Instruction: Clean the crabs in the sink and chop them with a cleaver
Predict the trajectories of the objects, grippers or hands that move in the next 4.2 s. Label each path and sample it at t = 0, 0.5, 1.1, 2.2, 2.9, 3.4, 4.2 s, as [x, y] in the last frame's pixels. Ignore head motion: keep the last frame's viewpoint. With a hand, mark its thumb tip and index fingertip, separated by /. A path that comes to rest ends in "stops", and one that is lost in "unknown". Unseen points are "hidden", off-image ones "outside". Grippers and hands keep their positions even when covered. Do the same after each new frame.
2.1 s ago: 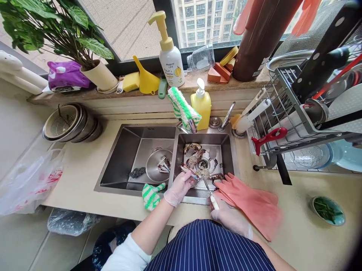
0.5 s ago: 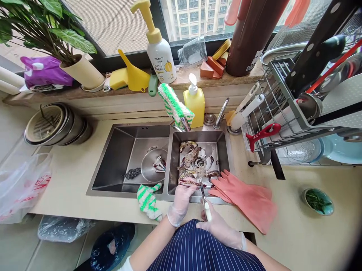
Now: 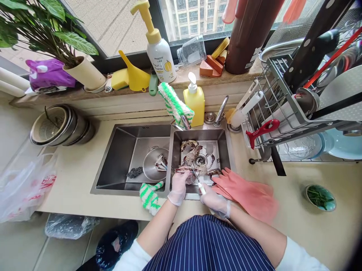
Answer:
white-handled kitchen shears: [201, 187] [207, 189] [208, 191] [211, 195] [209, 195] stops
left hand: [191, 170]/[191, 171] [197, 173]/[195, 170] [192, 170]/[192, 168] [192, 168]/[193, 162] [193, 170]/[194, 163] [192, 170]/[194, 164] [192, 169]/[194, 169]
right hand: [201, 202]/[195, 190] [210, 208]/[204, 196] [211, 212]/[205, 200] [215, 216]/[210, 209] [211, 213]/[211, 210] [204, 211]/[213, 211] [204, 212]/[212, 211]

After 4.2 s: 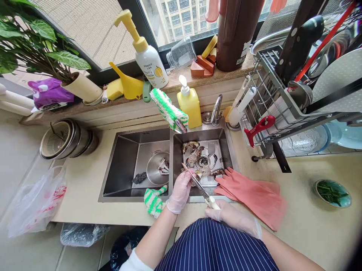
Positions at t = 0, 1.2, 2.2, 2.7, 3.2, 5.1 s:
slender crab claw: [188, 170] [184, 171] [184, 171] [183, 174] [184, 176] [185, 181]
left hand: [191, 172]/[194, 172] [187, 173]/[189, 172] [188, 174]/[191, 176] [190, 177]/[193, 180] [189, 180]/[192, 182] [189, 187]/[191, 187]
right hand: [206, 216]/[215, 214] [196, 214]/[206, 214] [198, 212]/[206, 214] [203, 215]/[209, 214] unknown

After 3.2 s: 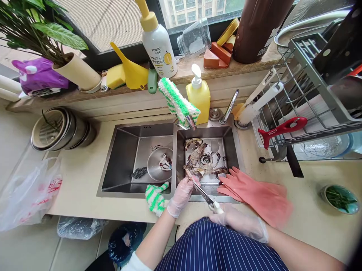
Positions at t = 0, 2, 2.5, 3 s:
white-handled kitchen shears: hidden [213, 203] [212, 200] [210, 196]
left hand: [195, 180]/[197, 182] [195, 187]/[196, 187] [197, 186]/[198, 184] [196, 178]/[196, 178]

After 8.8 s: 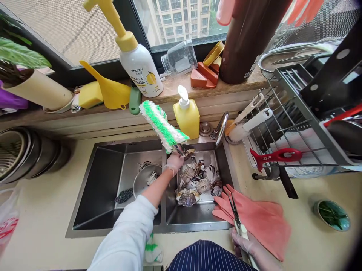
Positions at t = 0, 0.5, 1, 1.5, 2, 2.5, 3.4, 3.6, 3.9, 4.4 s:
white-handled kitchen shears: [239, 226] [267, 223] [273, 225] hidden hidden hidden hidden hidden hidden [272, 246]
pale crab piece with leg: [184, 153] [187, 168] [184, 178] [183, 200] [157, 186] [173, 201] [191, 193] [195, 189] [199, 184] [202, 187]
left hand: [186, 155]/[182, 157] [189, 171]/[187, 174] [182, 190]/[180, 191] [175, 207]/[181, 204] [154, 205]/[151, 207] [168, 212]/[167, 215] [187, 196]/[184, 189] [189, 188]/[185, 179] [194, 186]/[193, 183] [198, 192]/[200, 188]
right hand: [228, 227]/[233, 237] [259, 227]/[264, 223] [268, 222]/[277, 212] [246, 207]/[245, 199] [221, 187]/[220, 185] [201, 175]/[202, 171] [199, 175]/[199, 174] [203, 181]/[202, 180] [208, 185]/[210, 187] [207, 178]/[209, 182]

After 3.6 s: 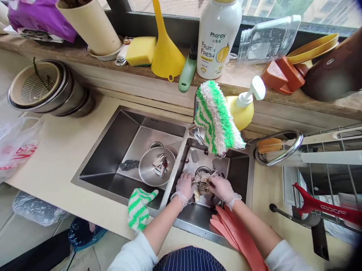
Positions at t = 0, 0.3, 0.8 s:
pale crab piece with leg: [199, 189] [206, 187] [212, 193]
left hand: [194, 186]/[192, 175] [199, 186]/[199, 183] [206, 196]/[207, 192]
right hand: [211, 185]/[209, 183] [218, 193]/[218, 196] [221, 187]/[222, 191]

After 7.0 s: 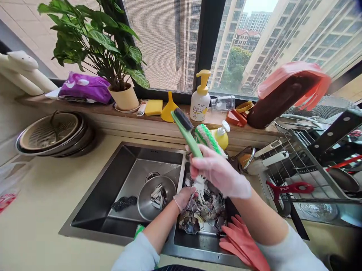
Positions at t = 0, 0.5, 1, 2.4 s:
green scrub brush: [187, 134] [208, 192] [215, 186] [211, 194]
right hand: [190, 162]/[188, 152] [220, 214]/[215, 198] [225, 203]/[219, 189] [227, 212]/[217, 197]

